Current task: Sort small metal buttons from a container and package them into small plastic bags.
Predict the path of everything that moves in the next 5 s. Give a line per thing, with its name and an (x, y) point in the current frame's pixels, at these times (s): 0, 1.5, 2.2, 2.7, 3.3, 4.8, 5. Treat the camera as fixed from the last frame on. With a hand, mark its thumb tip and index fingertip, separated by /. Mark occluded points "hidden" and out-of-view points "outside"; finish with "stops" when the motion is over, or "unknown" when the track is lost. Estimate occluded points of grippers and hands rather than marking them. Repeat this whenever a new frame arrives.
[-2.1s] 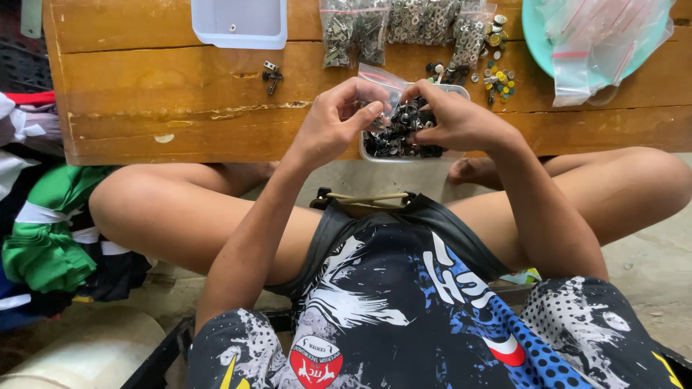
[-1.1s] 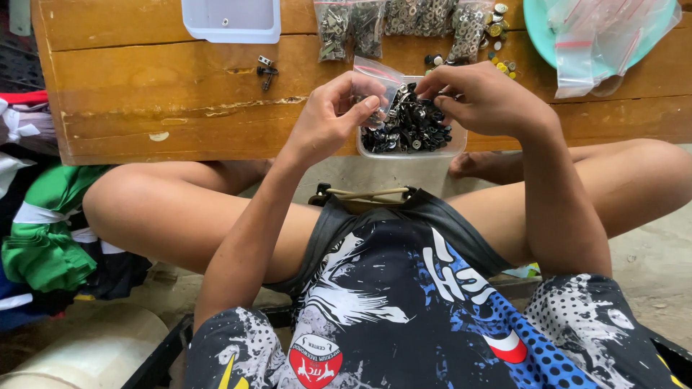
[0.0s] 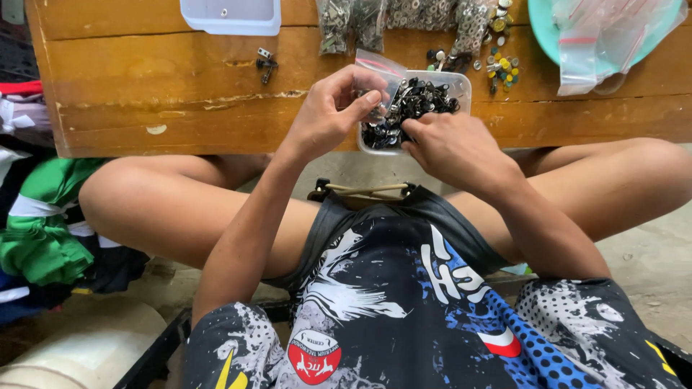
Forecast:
small clear zip bag with red strip: (376, 84) (376, 88) (373, 84) (375, 85) (374, 86) (368, 95) (370, 95)
right hand: (402, 145)/(417, 139) (397, 163)/(400, 139) (398, 164)/(403, 135) (406, 152)/(399, 131) (434, 110)/(412, 96) (410, 119)/(413, 111) (408, 120)/(412, 110)

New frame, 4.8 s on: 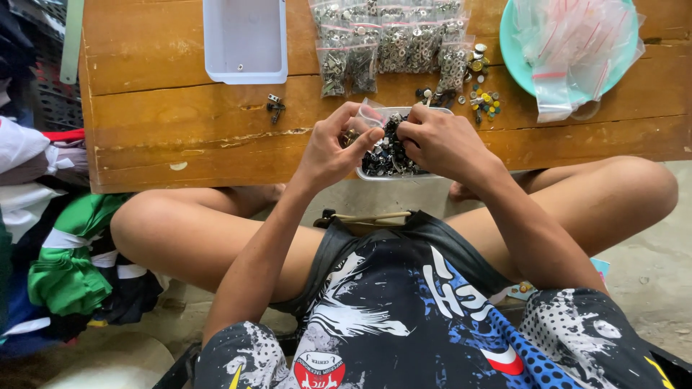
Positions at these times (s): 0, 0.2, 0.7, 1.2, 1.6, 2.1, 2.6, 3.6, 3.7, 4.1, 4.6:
small clear zip bag with red strip: (364, 124) (367, 124) (367, 125) (367, 125) (379, 135) (383, 133) (378, 127) (389, 138) (388, 138) (373, 124) (366, 114)
left hand: (381, 131)/(377, 115) (381, 128)/(380, 115) (378, 123)/(379, 114) (376, 122)/(380, 115) (389, 135)/(391, 128) (386, 129)/(394, 128) (382, 124)/(389, 126) (392, 138)/(393, 134) (391, 140)/(393, 137) (371, 115)/(383, 114) (380, 121)/(375, 114)
right hand: (406, 145)/(408, 138) (404, 146)/(407, 138) (398, 151)/(408, 144) (399, 150)/(404, 145) (415, 119)/(410, 111) (417, 119)/(407, 113) (406, 141)/(415, 134) (407, 133)/(400, 124) (406, 134)/(400, 127) (420, 112)/(411, 108) (405, 154)/(406, 138)

